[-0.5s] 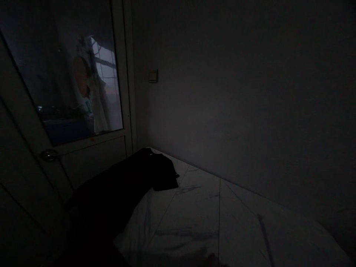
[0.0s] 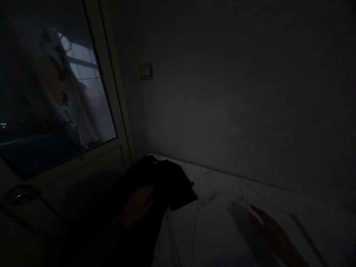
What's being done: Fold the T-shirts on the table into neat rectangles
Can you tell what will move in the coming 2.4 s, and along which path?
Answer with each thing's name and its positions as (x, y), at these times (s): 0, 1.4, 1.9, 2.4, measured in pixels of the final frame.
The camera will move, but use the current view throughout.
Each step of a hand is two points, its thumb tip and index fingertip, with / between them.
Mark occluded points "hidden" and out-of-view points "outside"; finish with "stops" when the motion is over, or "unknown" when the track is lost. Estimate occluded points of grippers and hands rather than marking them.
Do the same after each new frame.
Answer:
black T-shirt with white neck label: (136, 211) (140, 219) (196, 226) (297, 238)
left hand: (151, 201)/(155, 191) (135, 189)/(140, 185) unknown
right hand: (250, 214)/(245, 206) (164, 215)/(158, 215) unknown

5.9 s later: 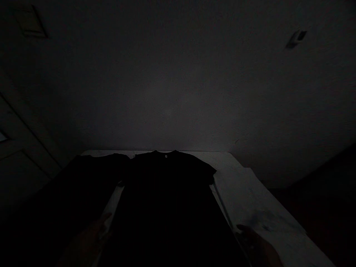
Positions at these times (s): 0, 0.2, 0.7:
black T-shirt with white neck label: (167, 208) (167, 208) (167, 182)
left hand: (107, 231)/(111, 216) (127, 173)/(128, 171) (136, 157)/(135, 158)
right hand: (240, 235)/(234, 228) (214, 180)/(212, 182) (194, 157)/(196, 158)

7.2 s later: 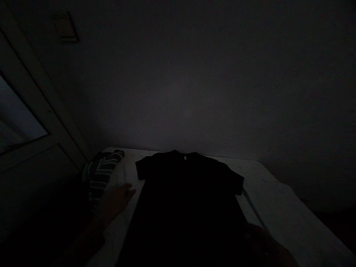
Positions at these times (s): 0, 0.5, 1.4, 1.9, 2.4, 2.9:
black T-shirt with white neck label: (186, 208) (183, 189) (180, 188) (179, 191) stops
left hand: (132, 191)/(132, 188) (140, 162)/(141, 162) (140, 161)/(141, 160) (135, 160)/(137, 157) (136, 163)/(137, 159) (142, 161)/(145, 155)
right hand: (241, 232)/(237, 225) (159, 155)/(157, 153) (156, 153)/(157, 153) (158, 152)/(158, 152) (155, 154)/(157, 154) (157, 164)/(154, 160)

